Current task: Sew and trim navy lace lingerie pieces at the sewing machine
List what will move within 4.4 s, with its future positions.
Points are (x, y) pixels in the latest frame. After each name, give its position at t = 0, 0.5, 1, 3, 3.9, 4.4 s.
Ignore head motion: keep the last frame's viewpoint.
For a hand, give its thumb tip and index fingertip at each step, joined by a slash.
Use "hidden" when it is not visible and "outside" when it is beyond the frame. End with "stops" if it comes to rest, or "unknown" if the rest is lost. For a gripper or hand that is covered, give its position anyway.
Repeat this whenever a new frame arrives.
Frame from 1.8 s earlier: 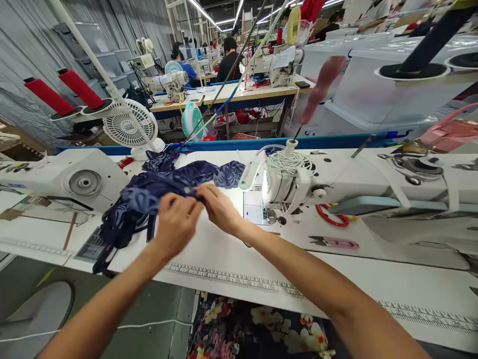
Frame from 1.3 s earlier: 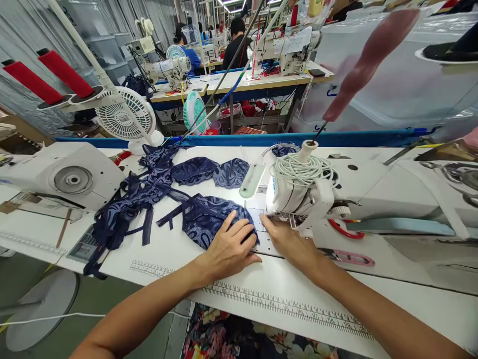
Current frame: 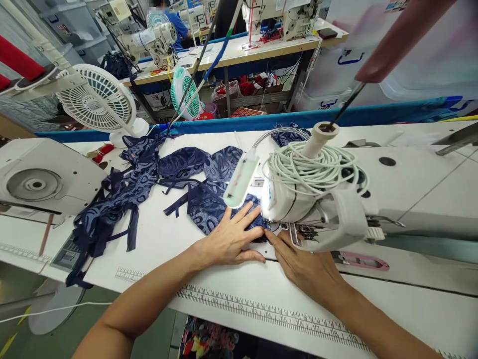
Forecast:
navy lace bra with straps: (218, 209) (219, 209) (218, 208) (213, 244) (213, 246) (215, 249)
pink thread snips: (358, 260) (358, 260) (358, 260) (328, 267) (278, 275) (288, 265)
left hand: (267, 265)/(260, 236) (261, 249)/(262, 238) (252, 235)/(258, 237) (236, 259)/(235, 266) (240, 265)/(240, 270) (239, 263)/(236, 269)
right hand: (293, 249)/(267, 247) (288, 243)/(275, 237) unknown

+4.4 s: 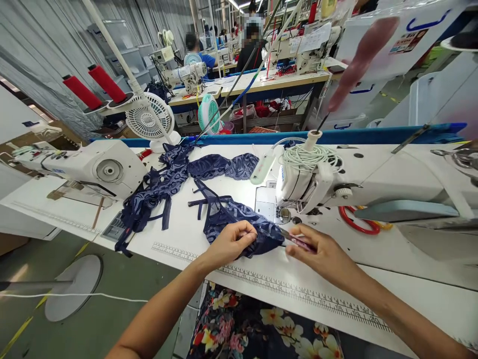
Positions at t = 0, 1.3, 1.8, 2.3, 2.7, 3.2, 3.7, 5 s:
navy lace bra with straps: (239, 223) (235, 238) (235, 237) (241, 237) (245, 237) (237, 236) (223, 235) (227, 234)
pink thread snips: (298, 241) (335, 248) stops
red and yellow scissors: (361, 221) (361, 221) (361, 221) (361, 221) (358, 221) hidden hidden (291, 275)
left hand: (259, 233)/(255, 240) (261, 257)/(259, 252) (259, 257)/(257, 255) (269, 256)/(265, 253) (274, 258)/(269, 257) (263, 256)/(262, 252) (246, 252)/(249, 249) (252, 256)/(255, 252)

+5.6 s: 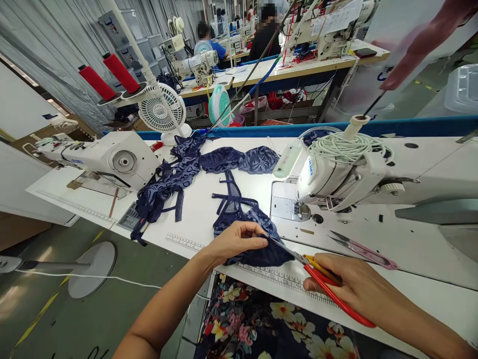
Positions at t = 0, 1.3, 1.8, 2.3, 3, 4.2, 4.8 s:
navy lace bra with straps: (248, 230) (253, 234) (246, 234) (336, 319) (314, 269) (311, 277) (307, 278)
red and yellow scissors: (317, 272) hidden outside stops
left hand: (273, 243)/(269, 244) (276, 252)/(272, 255) (286, 237)/(281, 235) (239, 277)/(233, 272) (318, 327)/(315, 278) (303, 259)/(308, 246) (295, 255)/(298, 255)

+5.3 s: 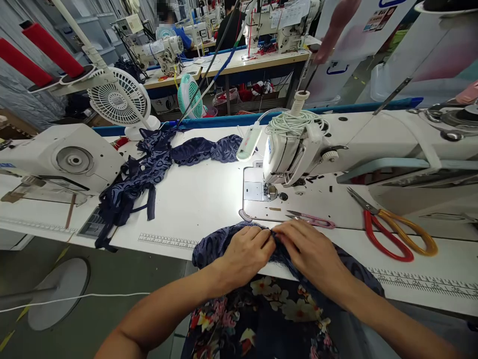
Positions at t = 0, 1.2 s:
left hand: (268, 243)/(270, 241) (262, 237)/(263, 223)
right hand: (283, 232)/(274, 231) (290, 237)/(287, 239)

